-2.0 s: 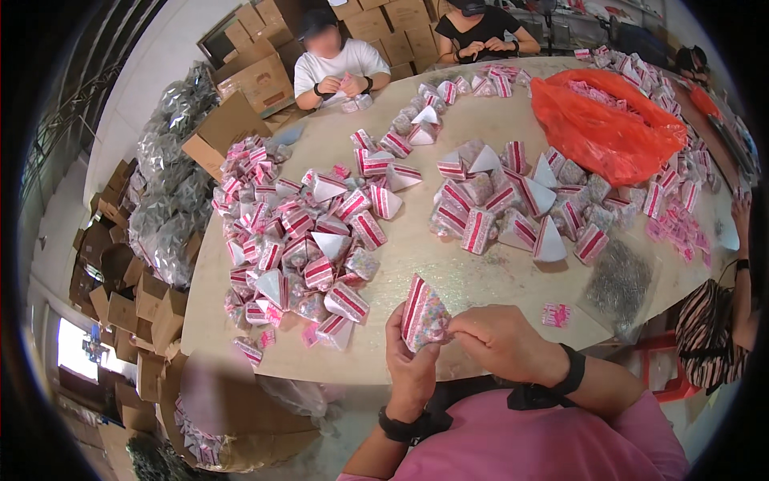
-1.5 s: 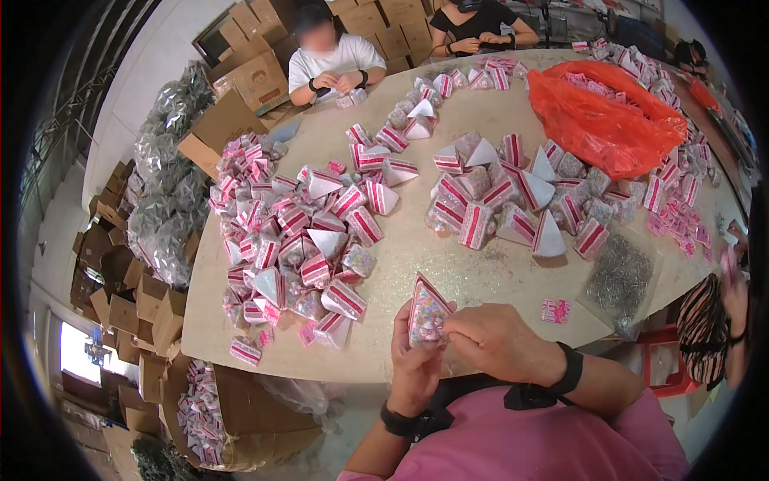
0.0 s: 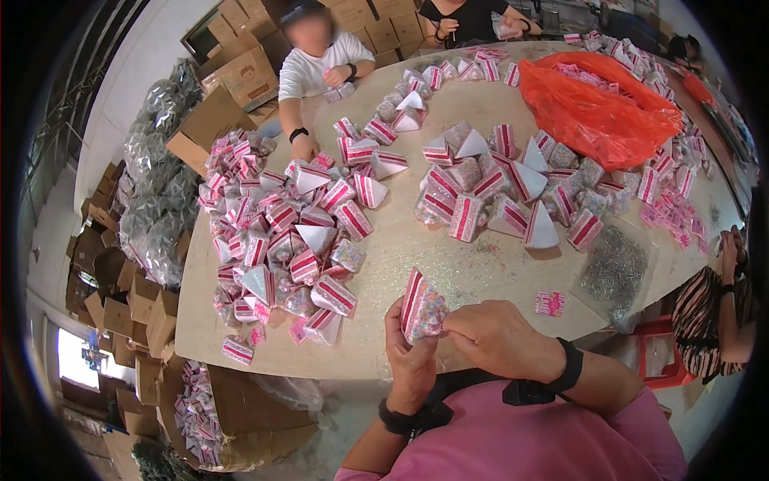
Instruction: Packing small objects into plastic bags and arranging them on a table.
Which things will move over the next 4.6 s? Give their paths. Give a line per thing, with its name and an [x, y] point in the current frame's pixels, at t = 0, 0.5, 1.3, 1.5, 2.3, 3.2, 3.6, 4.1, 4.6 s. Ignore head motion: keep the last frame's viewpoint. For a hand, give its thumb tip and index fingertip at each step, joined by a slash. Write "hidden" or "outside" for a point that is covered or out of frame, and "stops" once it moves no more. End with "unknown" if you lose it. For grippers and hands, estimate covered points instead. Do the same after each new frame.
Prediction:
pink-striped cake slice ornament: [423, 309] [421, 309] [433, 306] [442, 310] hidden hidden hidden hidden hidden
small pink paper tag: [549, 303] [549, 303] [549, 303] [549, 303] [549, 303] [532, 293] [521, 291] [520, 290] [525, 298]
left hand: [438, 335]/[411, 296] [433, 337]/[407, 298] [451, 330]/[415, 300] [456, 335]/[424, 303] [399, 302]/[395, 283] [530, 307]/[528, 281] [519, 304]/[508, 274] [517, 305]/[507, 274] [525, 316]/[513, 285]
right hand: [457, 336]/[452, 331] [457, 335]/[453, 330] [464, 323]/[466, 312] [464, 326]/[468, 316] [607, 292]/[607, 284] [601, 283]/[602, 280] [616, 265]/[615, 266] [608, 269]/[606, 270] [560, 291]/[556, 293]

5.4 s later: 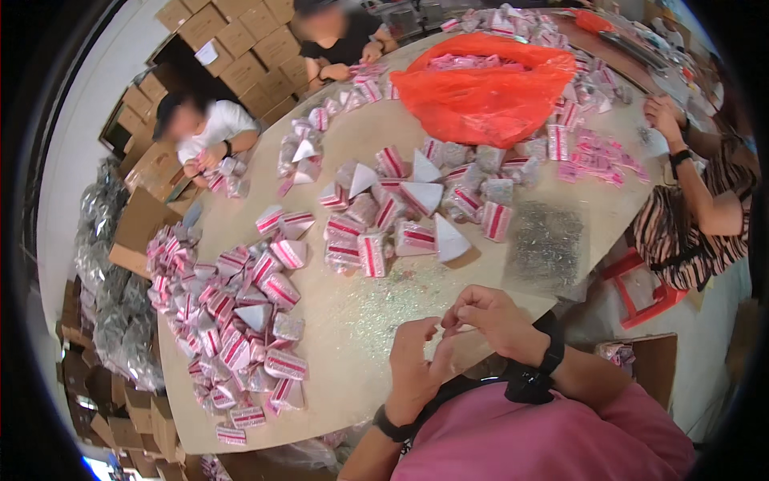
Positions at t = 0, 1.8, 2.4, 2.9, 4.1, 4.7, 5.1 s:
pink-striped cake slice ornament: [451, 240] [451, 240] [456, 234] [441, 239] [409, 321] [399, 319] [401, 319]
left hand: [453, 341]/[441, 321] [436, 347]/[439, 357] [469, 246]/[443, 217] [452, 244]/[418, 216] [388, 333]/[392, 307] [402, 340]/[367, 312] [410, 340]/[370, 313]
right hand: [458, 313]/[457, 313] [446, 358]/[446, 347] [488, 336]/[487, 329] [491, 334]/[491, 330] [453, 337]/[442, 333] [445, 343]/[436, 333] [449, 341]/[438, 328]

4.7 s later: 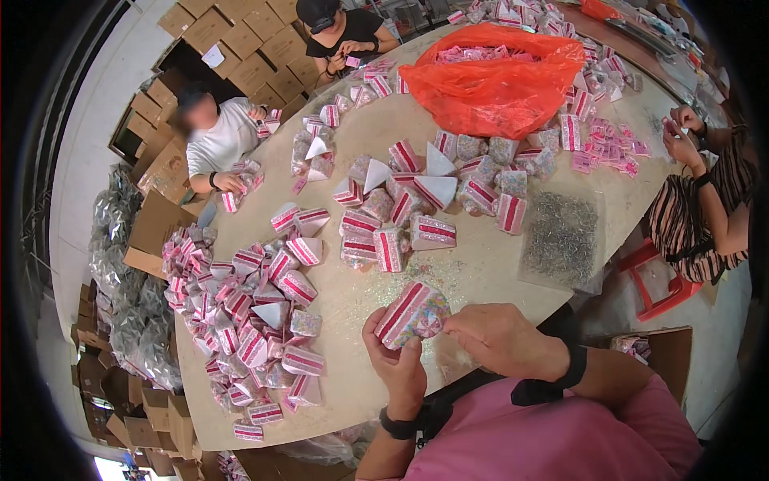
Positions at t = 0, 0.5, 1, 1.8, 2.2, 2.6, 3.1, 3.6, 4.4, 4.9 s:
pink-striped cake slice ornament: [412, 316] [414, 316] [416, 317] [419, 318] [229, 279] [266, 261] [266, 261] [266, 261] hidden hidden
left hand: [417, 337]/[381, 309] [424, 337]/[384, 310] [436, 337]/[386, 314] [443, 336]/[402, 314] [260, 291]/[238, 286] [407, 320]/[391, 289] [421, 260]/[397, 229] [407, 330]/[382, 301] [381, 227]/[363, 201] [459, 302]/[448, 269]
right hand: [459, 339]/[449, 329] [463, 336]/[451, 324] [464, 339]/[462, 327] [453, 323]/[452, 304] [469, 321]/[465, 314] [496, 321]/[491, 320] [557, 301]/[552, 301] [575, 277]/[570, 280] outside [490, 47]/[506, 33]

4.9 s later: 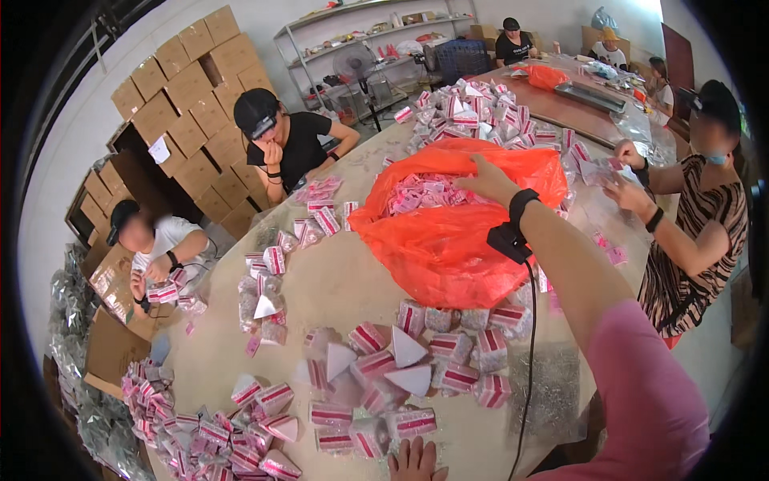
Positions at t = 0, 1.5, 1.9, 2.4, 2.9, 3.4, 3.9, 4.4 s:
bunch of pink paper tags: hidden [414, 212] [417, 214] [432, 182] [434, 158] [376, 471] outside outside
left hand: [446, 470]/[429, 444] [444, 472]/[429, 448] [443, 470]/[428, 448] [441, 468]/[427, 446] [440, 465]/[427, 444] outside outside outside
right hand: [457, 182]/[472, 154] [426, 225]/[424, 211] [424, 229]/[423, 210] [440, 189]/[437, 179] [443, 165]/[433, 152] [387, 470]/[372, 448] [376, 476]/[378, 454] [429, 475]/[424, 460]

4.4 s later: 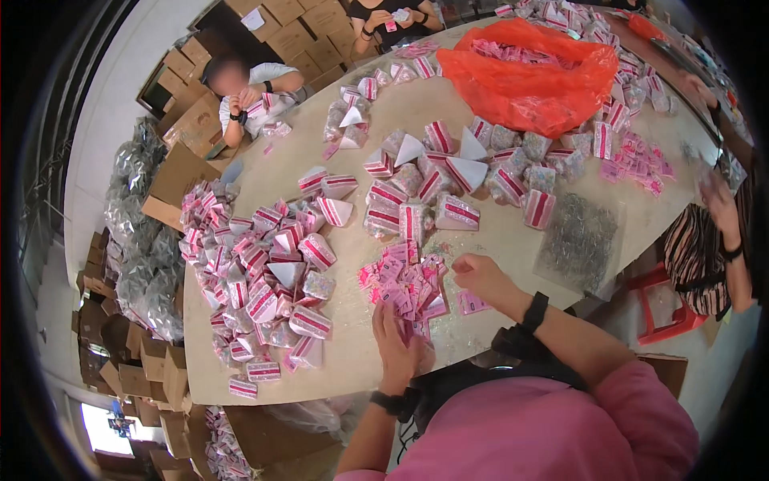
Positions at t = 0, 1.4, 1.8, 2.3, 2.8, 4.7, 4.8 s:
small pink paper tag: [472, 301] [454, 322] [465, 337] [478, 354] [464, 348] [471, 339] [472, 339]
left hand: [414, 335]/[389, 303] [444, 323]/[449, 326] [472, 336]/[453, 309] [481, 332]/[481, 336] [464, 318]/[468, 328] [462, 304]/[469, 315] [464, 305]/[471, 316]
right hand: [458, 278]/[457, 266] [486, 314]/[485, 319] [472, 326]/[473, 329] [489, 323]/[491, 321] [575, 236]/[579, 231] [485, 308]/[487, 307] [483, 308]/[485, 308]

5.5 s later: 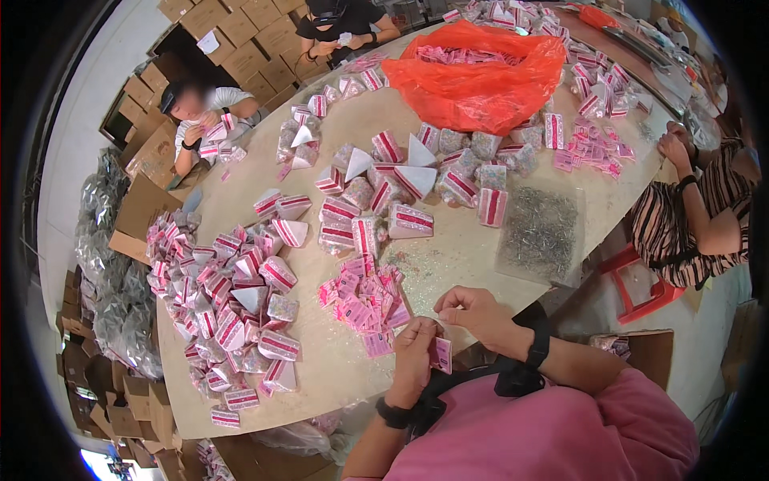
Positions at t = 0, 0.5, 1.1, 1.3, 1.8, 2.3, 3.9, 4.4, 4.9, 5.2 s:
pink-striped cake slice ornament: [491, 207] [491, 207] [491, 207] [491, 207] [491, 207] [491, 207] [476, 213] [452, 298] [432, 298] [399, 301]
small pink paper tag: [441, 355] [432, 345] [450, 357] [467, 358] hidden hidden hidden [487, 330] [472, 330] [477, 329]
left hand: [429, 319]/[439, 328] [429, 333]/[426, 328] [426, 337]/[419, 322] [428, 347]/[431, 319] [428, 327]/[423, 331] [426, 316]/[428, 327] [463, 212]/[454, 199] [421, 306]/[433, 291] [454, 317]/[430, 297] [421, 319]/[402, 299]
right hand: [441, 316]/[443, 314] [436, 324]/[439, 323] [432, 329]/[432, 339] [431, 334]/[433, 345] [431, 332]/[426, 325] [436, 328]/[433, 318] [481, 327]/[479, 328] [476, 276]/[473, 287] [463, 275]/[460, 282] [453, 281]/[445, 283]

